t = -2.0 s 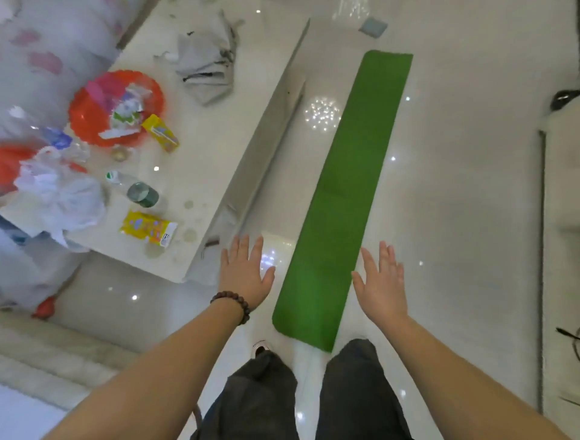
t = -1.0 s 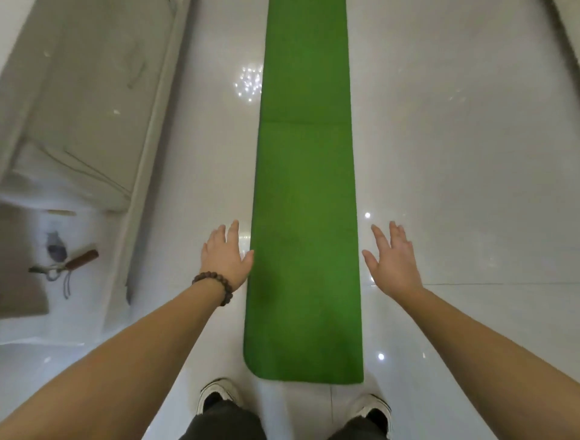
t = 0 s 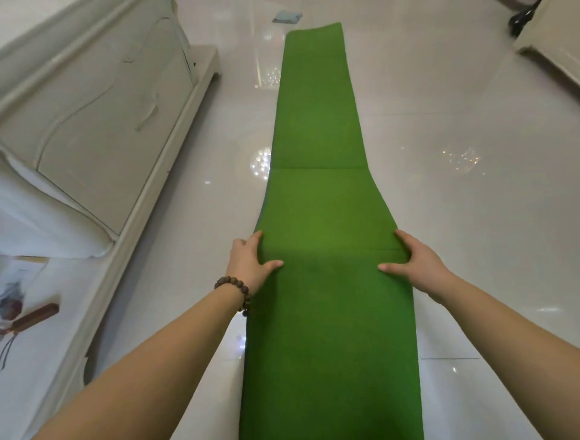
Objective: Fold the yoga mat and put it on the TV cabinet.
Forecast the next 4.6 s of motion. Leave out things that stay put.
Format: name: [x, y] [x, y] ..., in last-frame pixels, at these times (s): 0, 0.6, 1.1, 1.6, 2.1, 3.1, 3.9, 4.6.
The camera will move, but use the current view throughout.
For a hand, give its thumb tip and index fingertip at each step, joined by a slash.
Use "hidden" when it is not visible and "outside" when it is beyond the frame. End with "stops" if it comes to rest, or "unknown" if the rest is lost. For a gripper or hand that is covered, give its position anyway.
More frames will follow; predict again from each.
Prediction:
green yoga mat: [320, 172] [321, 170] [337, 164] [339, 181] [340, 184] [325, 195] [328, 192] [344, 203]
left hand: [283, 259]/[259, 229] [275, 181]/[249, 173] [245, 71]/[203, 60] [290, 163]/[250, 132] [282, 171]/[263, 164] [306, 170]/[284, 160] [301, 165]/[279, 139] [294, 156]/[283, 136]
right hand: [378, 267]/[394, 230] [415, 195]/[427, 175] [546, 79]/[566, 54] [447, 139]/[453, 128] [404, 182]/[426, 162] [350, 170]/[359, 158] [355, 156]/[369, 136] [381, 148]/[392, 122]

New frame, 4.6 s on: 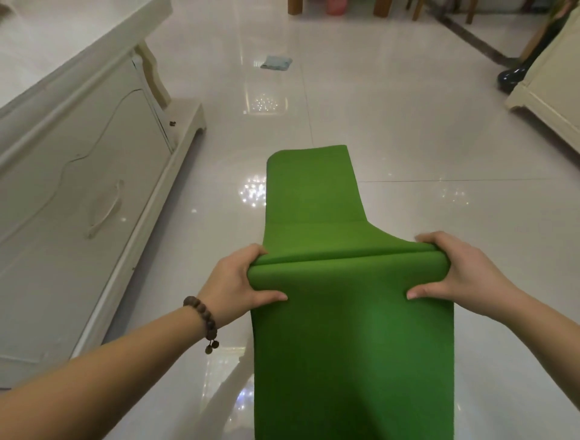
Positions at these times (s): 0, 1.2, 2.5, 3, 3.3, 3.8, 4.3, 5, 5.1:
green yoga mat: [346, 304] [327, 237] [350, 243] [365, 228] [356, 227] [358, 226] [357, 263] [337, 297] [337, 293]
left hand: [290, 300]/[274, 262] [288, 193]/[271, 176] [295, 210]/[259, 178] [287, 189]/[289, 160] [333, 213]/[328, 133] [328, 216]/[316, 173] [318, 217]/[287, 196] [318, 276]/[304, 241] [321, 277]/[305, 242]
right hand: [405, 301]/[411, 249] [370, 195]/[392, 170] [388, 244]/[390, 231] [414, 218]/[407, 187] [393, 221]/[390, 190] [358, 221]/[366, 163] [396, 210]/[407, 195] [341, 237]/[356, 224] [317, 239]/[323, 219]

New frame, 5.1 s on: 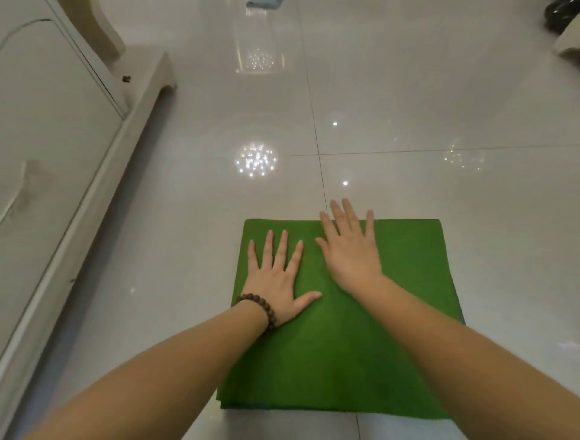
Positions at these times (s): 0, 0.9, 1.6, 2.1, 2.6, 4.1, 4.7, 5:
left hand: [322, 289]/[300, 239] [291, 370]/[276, 286] [283, 366]/[272, 309] [282, 335]/[267, 291] [284, 335]/[270, 292] unknown
right hand: [317, 236]/[324, 207] [329, 279]/[336, 242] [401, 341]/[417, 308] [269, 252]/[273, 221] [390, 249]/[411, 222] unknown

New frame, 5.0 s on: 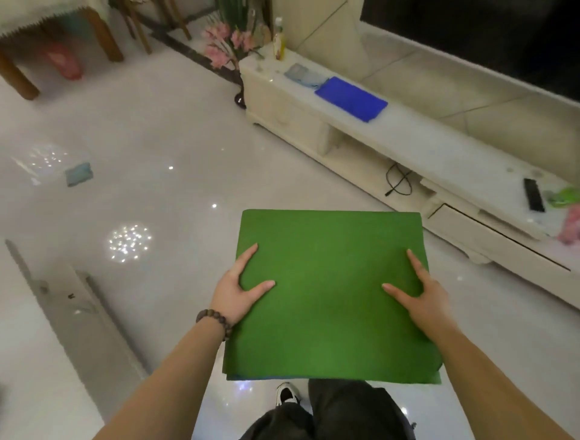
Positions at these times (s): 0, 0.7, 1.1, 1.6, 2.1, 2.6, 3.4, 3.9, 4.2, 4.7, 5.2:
green yoga mat: [332, 294] outside outside outside outside outside outside outside stops
left hand: [275, 283]/[258, 244] [552, 331]/[553, 280] outside outside outside outside outside outside outside stops
right hand: [381, 284]/[407, 246] outside outside outside outside outside outside outside outside outside outside

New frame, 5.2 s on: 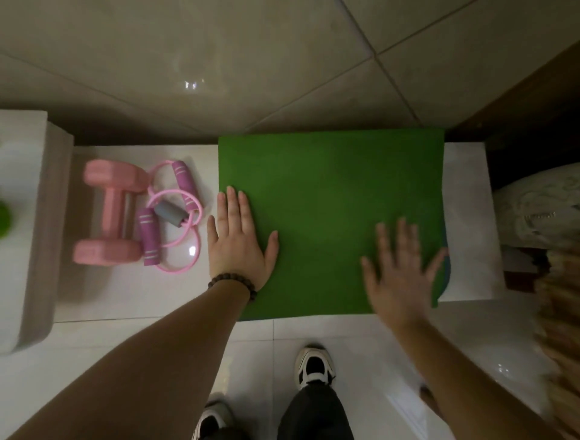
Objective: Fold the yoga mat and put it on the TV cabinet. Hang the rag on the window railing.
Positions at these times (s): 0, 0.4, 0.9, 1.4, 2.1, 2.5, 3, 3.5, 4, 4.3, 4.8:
left hand: [273, 230]/[238, 194] [272, 230]/[236, 194] [19, 343]/outside unknown
right hand: [362, 257]/[382, 225] [379, 250]/[402, 219] [244, 249]/[266, 179] unknown

